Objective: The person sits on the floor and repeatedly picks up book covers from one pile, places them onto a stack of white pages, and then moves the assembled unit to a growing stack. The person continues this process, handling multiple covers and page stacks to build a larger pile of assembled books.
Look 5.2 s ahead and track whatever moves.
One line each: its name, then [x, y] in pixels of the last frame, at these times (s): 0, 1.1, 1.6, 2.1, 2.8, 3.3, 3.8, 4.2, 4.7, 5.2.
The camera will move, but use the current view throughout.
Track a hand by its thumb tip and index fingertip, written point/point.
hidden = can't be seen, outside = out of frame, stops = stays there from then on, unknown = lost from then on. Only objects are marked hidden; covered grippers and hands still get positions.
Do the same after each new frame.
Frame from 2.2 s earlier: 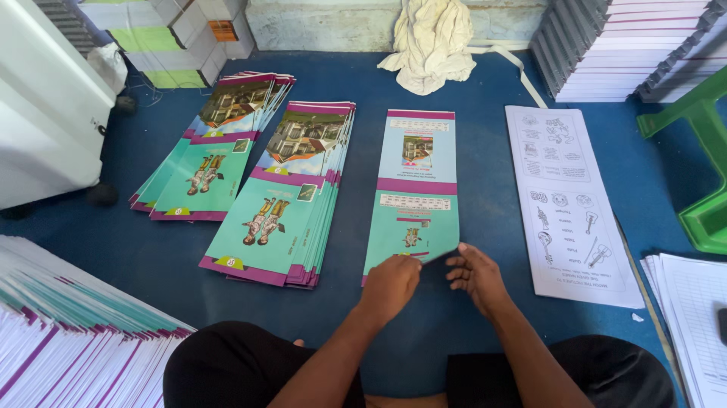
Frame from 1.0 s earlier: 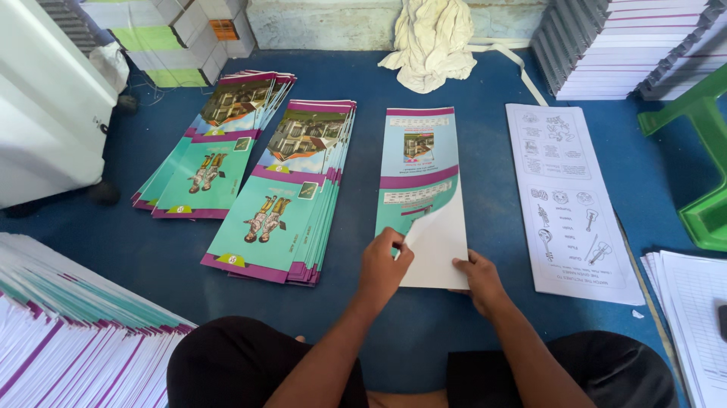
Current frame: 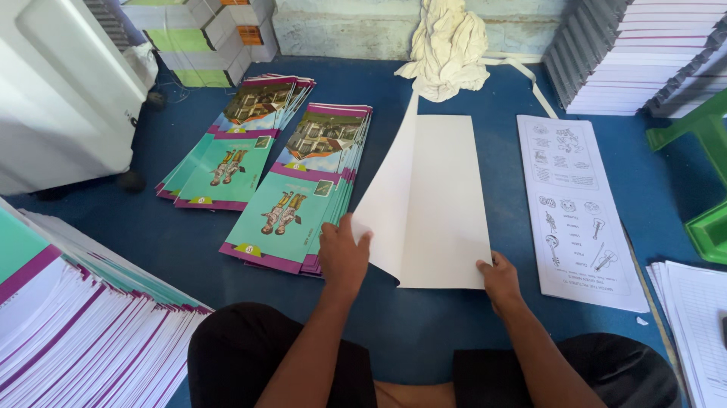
folded teal and purple book cover with price tables: [415, 199] [418, 193] [423, 190] [426, 189] [425, 188] [425, 189] [421, 188] [411, 188] [404, 191] [401, 192]
folded white illustrated pages: [576, 205] [576, 205] [572, 200] [567, 201] [557, 199] [552, 196] [513, 195] [480, 188] [458, 185] [450, 187]
left hand: [370, 235]/[346, 215] [350, 241]/[332, 212] [350, 240]/[334, 212] [353, 242]/[336, 216] [354, 240]/[337, 212] [354, 238]/[339, 210] [366, 229]/[359, 195] [374, 226]/[369, 191] [379, 223]/[380, 207] [389, 224]/[390, 211]
right hand: [479, 260]/[480, 254] [510, 248]/[524, 244] [588, 259]/[631, 263] [570, 268]/[614, 272] [569, 256]/[586, 264] [574, 248]/[586, 241] [541, 242]/[546, 235] [511, 230]/[513, 220] [487, 224]/[489, 213] [478, 228]/[483, 217]

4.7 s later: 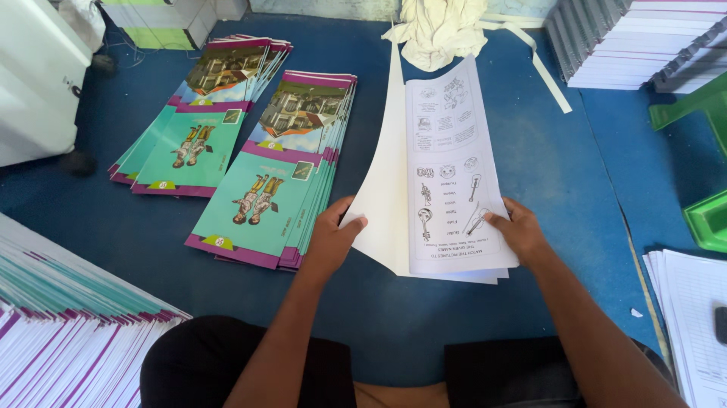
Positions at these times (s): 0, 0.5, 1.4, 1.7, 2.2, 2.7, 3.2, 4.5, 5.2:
folded teal and purple book cover with price tables: [393, 181] [389, 183] [441, 164] [434, 167] [428, 173] [432, 178] [436, 164] [458, 148] [452, 147]
folded white illustrated pages: [454, 172] [445, 174] [450, 282] [447, 284] [455, 285] hidden hidden hidden hidden
left hand: [364, 219]/[365, 199] [376, 221]/[377, 204] [391, 243]/[384, 231] [390, 239]/[388, 227] [383, 243]/[385, 232] [383, 253]/[386, 239] [387, 232]/[390, 224] [412, 155]/[409, 134] [411, 156]/[407, 136]
right hand: [485, 215]/[486, 202] [474, 219]/[479, 206] [475, 229]/[473, 222] [467, 238]/[466, 221] [490, 210]/[470, 216] [457, 195]/[450, 201] [463, 194]/[462, 178] [502, 149]/[512, 114] [492, 151]/[501, 123]

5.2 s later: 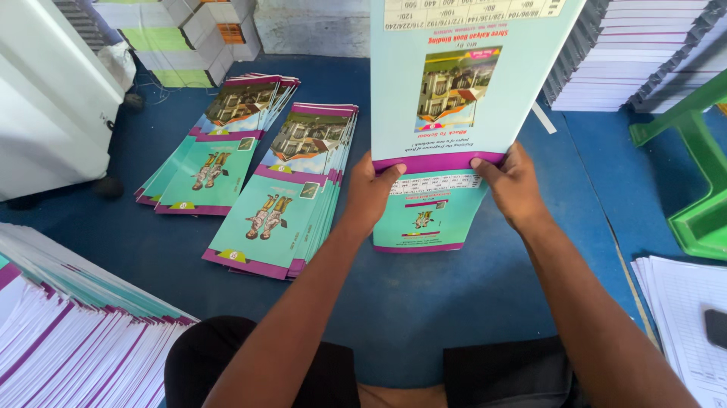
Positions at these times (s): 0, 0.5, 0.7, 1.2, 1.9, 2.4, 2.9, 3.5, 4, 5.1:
folded teal and purple book cover with price tables: [438, 159] [436, 157] [437, 157] [439, 158] [405, 142] [274, 133] [50, 146] outside outside outside
left hand: [403, 166]/[400, 151] [401, 169]/[390, 148] [401, 176]/[394, 158] [404, 175]/[403, 164] [372, 161]/[370, 144] [223, 153]/[213, 132] outside outside outside outside
right hand: [473, 161]/[480, 138] [472, 159]/[476, 136] [471, 160]/[481, 132] [468, 170]/[477, 150] [457, 221]/[449, 195] [353, 213]/[348, 182] [138, 238]/[133, 178] outside outside outside

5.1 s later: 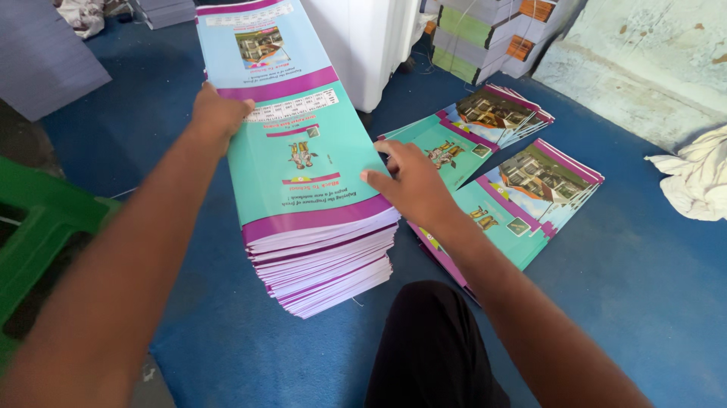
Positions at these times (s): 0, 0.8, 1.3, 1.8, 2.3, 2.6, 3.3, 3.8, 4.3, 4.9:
folded teal and purple book cover with price tables: [282, 100] [286, 106] [307, 110] [307, 110] [307, 110] [307, 110] [307, 110] hidden hidden hidden
teal and purple book cover with house and children: hidden hidden hidden [564, 232] [554, 223] [559, 223] [570, 238] [603, 274] [611, 285] [608, 285]
left hand: [252, 104]/[229, 84] [290, 96]/[284, 60] [522, 86]/[520, 79] [578, 277]/[568, 251] [536, 298]/[516, 265] [536, 316]/[519, 276] [544, 314]/[543, 300] [616, 367]/[601, 345] [635, 384]/[614, 358] [644, 390]/[624, 365]
right hand: [363, 175]/[374, 144] [461, 177]/[459, 173] [605, 268]/[597, 262] [626, 372]/[625, 366] [621, 405]/[628, 391] outside/[631, 392] outside/[636, 395] [629, 404]/[637, 397] [635, 402]/[616, 379] [609, 397]/[600, 379]

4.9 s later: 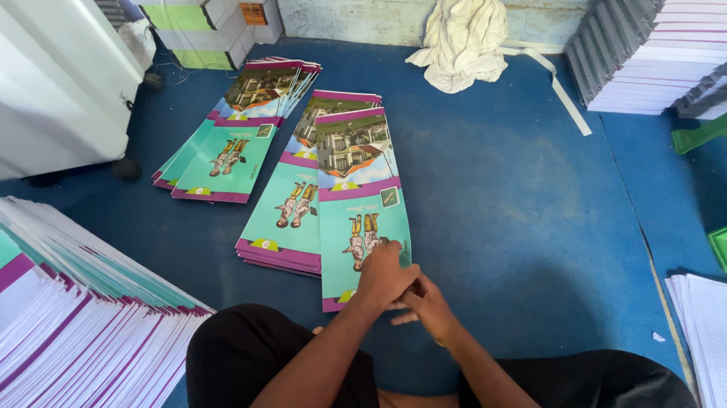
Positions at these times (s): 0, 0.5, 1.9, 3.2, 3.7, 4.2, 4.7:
teal and purple book cover with house and children: [360, 197] [369, 193] [515, 187] [530, 195] stops
teal and purple book cover with house and children: [296, 170] [296, 170] [296, 170] [327, 168] [329, 168] [341, 169] [372, 178]
left hand: [413, 267]/[399, 255] [407, 250]/[398, 233] [372, 246]/[358, 224] [344, 256]/[324, 239] [350, 243]/[345, 246] [363, 229]/[361, 224] [404, 234]/[401, 228]
right hand: [400, 289]/[398, 274] [417, 273]/[411, 269] [527, 267]/[520, 265] [534, 273]/[553, 266] [524, 270]/[537, 259] [514, 269]/[524, 255] [487, 266]/[494, 259]

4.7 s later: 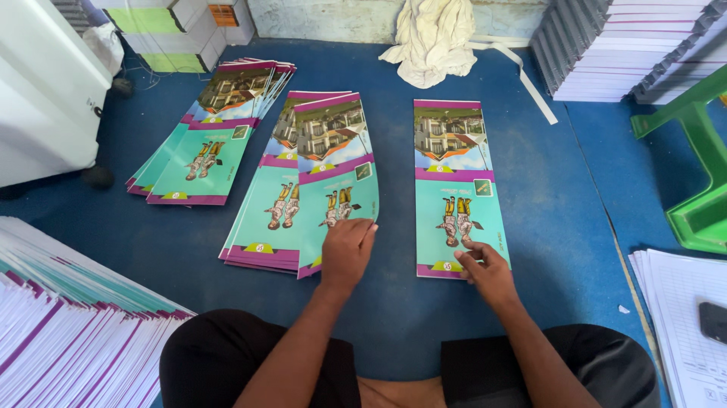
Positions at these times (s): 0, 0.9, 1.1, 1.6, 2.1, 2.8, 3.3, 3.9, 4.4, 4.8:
teal and purple book cover with house and children: [336, 173] [389, 198] [396, 200] [404, 194] [441, 175] [450, 180] [446, 179] [450, 180] [462, 183] [463, 185]
left hand: [374, 228]/[371, 222] [432, 269]/[425, 263] [451, 287]/[430, 270] [419, 263]/[410, 259] [308, 230]/[301, 226] [314, 251]/[293, 235] [319, 257]/[295, 241] [319, 258]/[295, 240] [304, 238]/[299, 247] [303, 230]/[302, 231]
right hand: [458, 255]/[466, 247] [452, 245]/[418, 261] [445, 246]/[421, 262] [452, 260]/[456, 248] [483, 247]/[489, 236] [493, 246]/[497, 246] [477, 255]/[514, 247] [478, 253]/[510, 246] [493, 252]/[524, 245] [505, 253]/[535, 246]

